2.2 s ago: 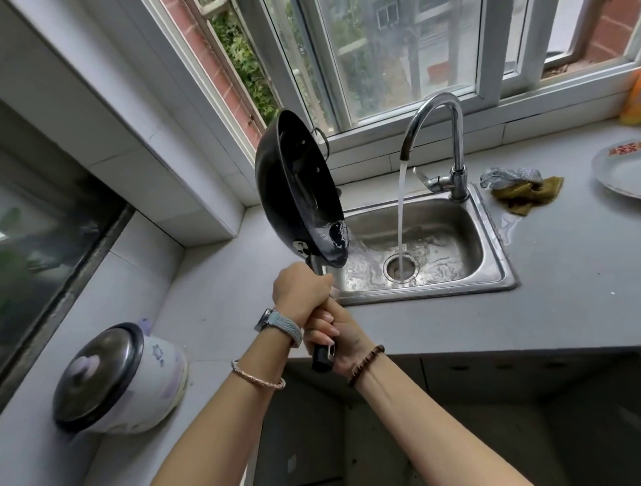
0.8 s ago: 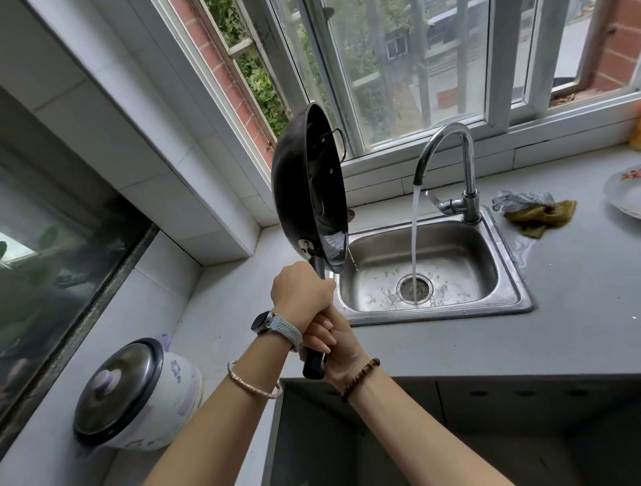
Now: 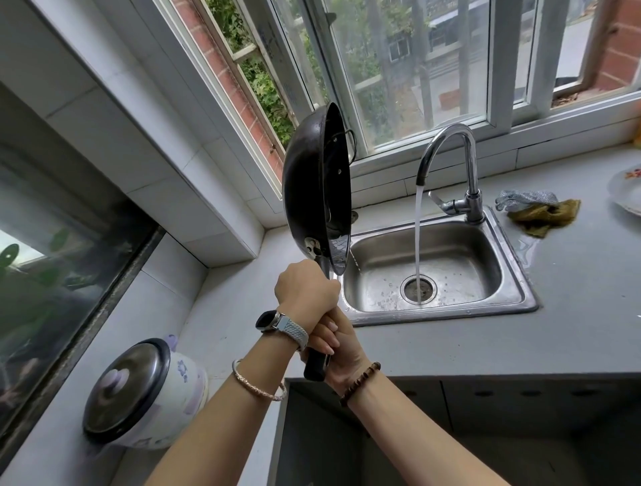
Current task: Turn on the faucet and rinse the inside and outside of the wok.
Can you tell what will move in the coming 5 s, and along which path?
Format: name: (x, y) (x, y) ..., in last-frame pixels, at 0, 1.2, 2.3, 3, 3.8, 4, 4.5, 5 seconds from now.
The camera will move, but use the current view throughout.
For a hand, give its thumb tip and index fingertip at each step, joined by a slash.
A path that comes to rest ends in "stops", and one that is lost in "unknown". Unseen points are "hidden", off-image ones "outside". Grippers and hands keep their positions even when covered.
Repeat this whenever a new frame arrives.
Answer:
black wok: (317, 190) (334, 201) (332, 213) (318, 209) (324, 246) (338, 254) (396, 270) (420, 270)
left hand: (330, 277)/(318, 285) (345, 280)/(334, 286) (346, 287)/(332, 296) (377, 281)/(365, 289) (351, 303)/(355, 314) (364, 310)/(364, 322) (417, 325)/(407, 333) (441, 324)/(433, 332)
right hand: (322, 297)/(330, 329) (338, 298)/(347, 330) (335, 309)/(347, 337) unknown

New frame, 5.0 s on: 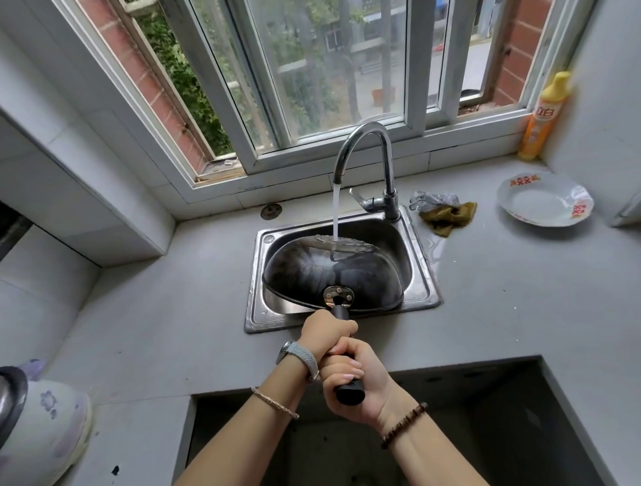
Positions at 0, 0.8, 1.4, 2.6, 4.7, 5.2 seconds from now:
black wok: (334, 273) (333, 267) (338, 251) (346, 217) (322, 245) (301, 240)
left hand: (352, 327)/(344, 337) (357, 319)/(357, 333) (371, 287)/(363, 301) (399, 243)/(396, 249) (336, 280)/(340, 278) unknown

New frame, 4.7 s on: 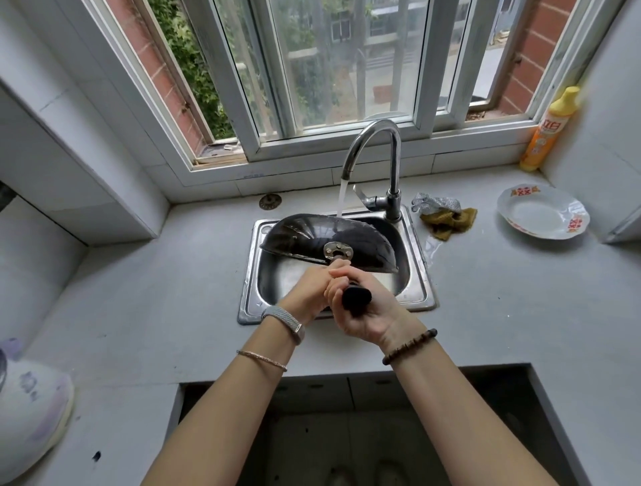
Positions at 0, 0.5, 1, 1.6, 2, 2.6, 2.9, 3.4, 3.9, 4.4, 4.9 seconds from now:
black wok: (329, 241) (310, 236) (310, 220) (315, 213) (314, 235) (320, 280) (324, 288) stops
right hand: (328, 274)/(338, 275) (287, 253)/(278, 269) (285, 220)/(259, 234) (289, 207)/(264, 216) (289, 256)/(272, 267) (300, 369)/(301, 367) (314, 391)/(321, 386) (320, 385)/(323, 401) (328, 410)/(330, 423) stops

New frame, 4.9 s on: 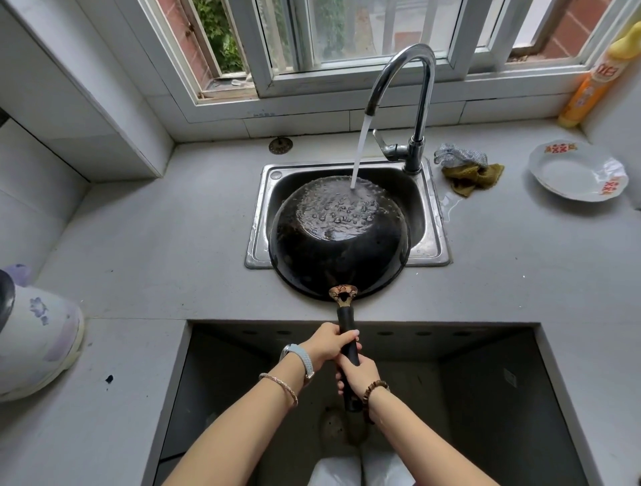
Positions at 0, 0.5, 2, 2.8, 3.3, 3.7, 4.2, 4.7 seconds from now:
black wok: (339, 238) (338, 239) (358, 189) (377, 162) (379, 162) (383, 161) (386, 162) (366, 171)
left hand: (357, 332)/(357, 340) (358, 315)/(360, 328) (403, 242)/(386, 252) (433, 213)/(433, 219) (433, 208)/(434, 215) (443, 203)/(444, 212) (442, 204)/(442, 213) (405, 213)/(396, 225)
right hand: (335, 353)/(334, 366) (330, 340)/(331, 350) (380, 255)/(397, 264) unknown

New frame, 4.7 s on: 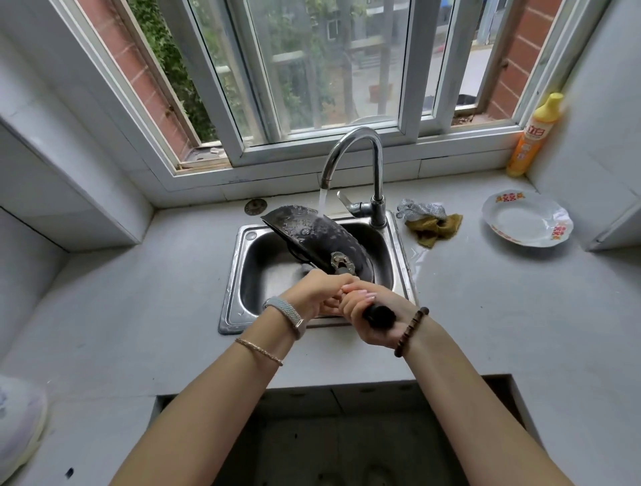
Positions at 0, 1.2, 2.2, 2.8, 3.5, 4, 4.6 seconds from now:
black wok: (319, 241) (288, 243) (294, 286) (298, 305) (298, 306) (257, 281) (197, 246)
left hand: (359, 278)/(351, 291) (285, 272)/(294, 271) (304, 321)/(318, 336) (317, 377)/(328, 383) (317, 382)/(326, 393) (283, 363)/(283, 378) (229, 339)/(231, 352)

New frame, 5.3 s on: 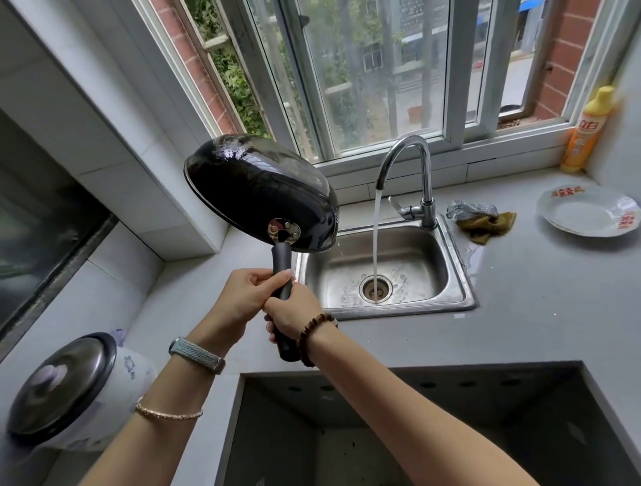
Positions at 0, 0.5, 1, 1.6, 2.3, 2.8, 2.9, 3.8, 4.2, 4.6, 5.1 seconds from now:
black wok: (262, 192) (249, 171) (273, 219) (261, 228) (281, 262) (361, 260) (371, 262) (370, 260) (355, 264) (365, 263) (351, 273)
left hand: (290, 272)/(296, 279) (284, 262)/(288, 267) (306, 287)/(304, 300) (323, 274)/(312, 284) (333, 316)/(338, 324) (401, 325)/(407, 335) (411, 330)/(415, 340) (417, 340)/(418, 345) (400, 346)/(399, 351) (407, 344)/(406, 350) (389, 348)/(388, 356)
right hand: (270, 303)/(268, 291) (259, 291)/(259, 279) (279, 319)/(279, 317) (286, 308)/(304, 304) (311, 346)/(332, 343) (377, 350)/(400, 352) (386, 355)/(408, 357) (392, 371)/(408, 370) (376, 384)/(388, 384) (380, 377)/(397, 376) (361, 386)/(373, 385)

